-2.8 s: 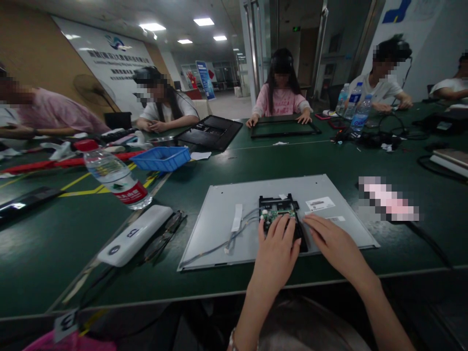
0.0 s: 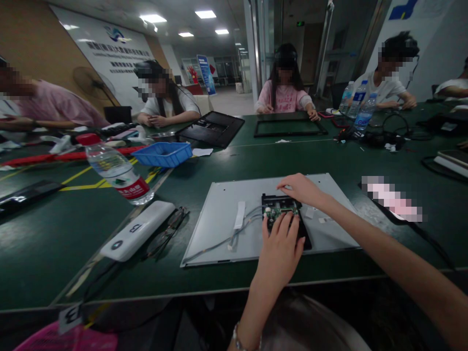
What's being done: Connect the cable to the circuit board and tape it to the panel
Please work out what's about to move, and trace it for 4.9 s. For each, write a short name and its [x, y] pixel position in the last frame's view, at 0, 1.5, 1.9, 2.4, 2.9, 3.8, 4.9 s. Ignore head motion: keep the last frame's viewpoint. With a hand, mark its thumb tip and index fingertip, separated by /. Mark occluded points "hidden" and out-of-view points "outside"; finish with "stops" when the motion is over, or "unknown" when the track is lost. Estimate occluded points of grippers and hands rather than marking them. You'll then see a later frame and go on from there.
left hand: [301, 238]/[302, 219] [304, 238]/[303, 218] [304, 237]/[303, 217] [310, 238]/[310, 214] [316, 237]/[308, 218] stops
right hand: [281, 189]/[276, 191] [314, 204]/[307, 200] [314, 213]/[308, 212] [313, 210]/[311, 210] [310, 215]/[306, 214] [320, 230]/[309, 218] [325, 231]/[313, 224]

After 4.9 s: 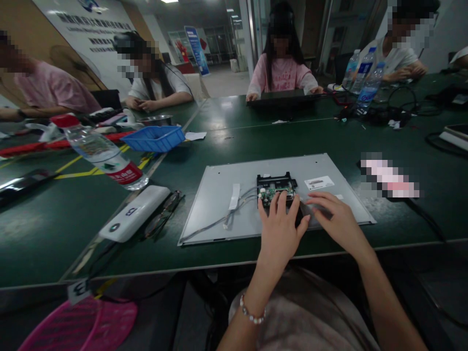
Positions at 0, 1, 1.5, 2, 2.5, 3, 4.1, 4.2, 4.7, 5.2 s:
long white tape strip: [235, 196] [235, 196] [235, 196] [233, 196] [233, 204] [233, 207] [234, 210] [235, 209] [236, 212] [238, 214]
left hand: [307, 217]/[300, 197] [262, 197]/[260, 183] [234, 194]/[237, 180] [223, 184]/[226, 183] [227, 195]/[231, 195] [231, 197]/[231, 196] [235, 210]/[233, 207] [235, 209]/[232, 206] [233, 206]/[231, 206] [238, 212]/[231, 205]
right hand: [315, 210]/[304, 204] [314, 211]/[303, 206] [314, 210]/[304, 203] [299, 216]/[286, 207] [242, 230]/[232, 221] [240, 236]/[232, 225] [241, 238]/[233, 227] [241, 238]/[233, 227] [245, 236]/[239, 236] [246, 236]/[243, 241]

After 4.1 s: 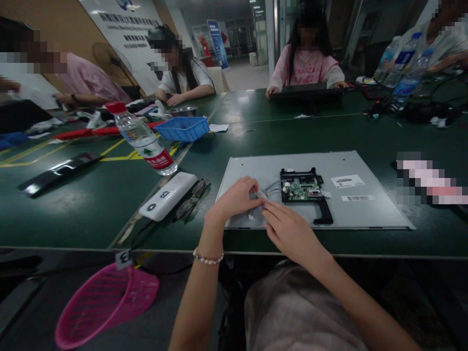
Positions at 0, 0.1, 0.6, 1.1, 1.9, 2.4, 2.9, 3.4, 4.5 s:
long white tape strip: [262, 197] [262, 197] [263, 200] [265, 202] [263, 201] [263, 201] [263, 201] [261, 203] [262, 207]
left hand: [261, 198]/[258, 195] [261, 197]/[257, 194] [258, 194]/[255, 194] [263, 200]/[256, 193] [255, 190]/[253, 193] [255, 192]/[252, 194] [254, 192]/[252, 194] [253, 192]/[251, 195] [261, 192]/[265, 194]
right hand: [268, 224]/[259, 214] [268, 224]/[259, 214] [272, 223]/[265, 223] [273, 223]/[269, 228] [275, 224]/[270, 229] [272, 226]/[267, 229] [272, 230]/[263, 229] [271, 233]/[259, 229] [278, 226]/[263, 221]

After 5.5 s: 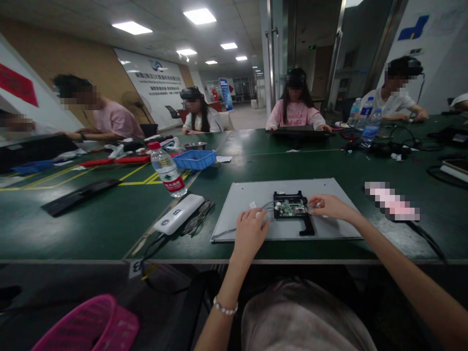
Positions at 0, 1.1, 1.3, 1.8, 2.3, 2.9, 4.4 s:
small white tape piece: [311, 209] [320, 202] stops
small white tape piece: hidden hidden hidden [281, 191] [291, 191] stops
left hand: [266, 221]/[267, 213] [269, 197]/[269, 192] [281, 181]/[281, 177] [276, 189]/[277, 192] [277, 186]/[275, 190] [285, 198]/[285, 190] [285, 215]/[288, 193]
right hand: [312, 211]/[309, 206] [321, 194]/[321, 192] [299, 188]/[297, 185] [285, 191]/[282, 193] [304, 190]/[298, 186] [303, 188]/[301, 189] [293, 191]/[294, 194]

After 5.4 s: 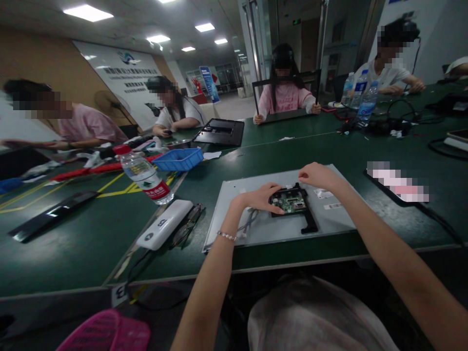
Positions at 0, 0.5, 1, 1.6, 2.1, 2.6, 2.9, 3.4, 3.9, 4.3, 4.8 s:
small white tape piece: [320, 193] [319, 192] [310, 197] [307, 203] stops
right hand: [302, 179]/[300, 181] [327, 195]/[319, 193] [313, 197]/[309, 199] [309, 202]/[304, 203] [310, 202]/[303, 202] [302, 191]/[296, 194] [293, 191]/[291, 197] [280, 194]/[270, 189] [263, 231]/[256, 221] [263, 233]/[255, 224] [261, 241]/[253, 228]

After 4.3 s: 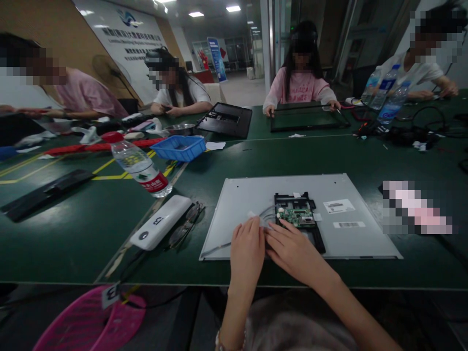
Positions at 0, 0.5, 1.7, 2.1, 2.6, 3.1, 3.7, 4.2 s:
long white tape strip: [255, 218] [250, 219] [259, 231] [252, 223] [255, 220] [254, 212] [251, 210] hidden
small white tape piece: [317, 216] [317, 216] [317, 216] [317, 216] [319, 212] [331, 207] stops
small white tape piece: [297, 194] [297, 194] [297, 194] [297, 194] [297, 194] [297, 194] [298, 193] [316, 187]
left hand: [261, 230]/[265, 222] [255, 233]/[261, 223] [261, 234]/[258, 225] [270, 241]/[270, 231] [260, 236]/[265, 232] [253, 230]/[254, 221] [259, 233]/[256, 217] [264, 214]/[265, 196]
right hand: [269, 252]/[260, 239] [267, 263]/[258, 246] [278, 266]/[266, 254] [311, 245]/[300, 237] [323, 221]/[314, 208] [338, 207]/[335, 204] [300, 195]/[295, 197] [326, 189]/[316, 186]

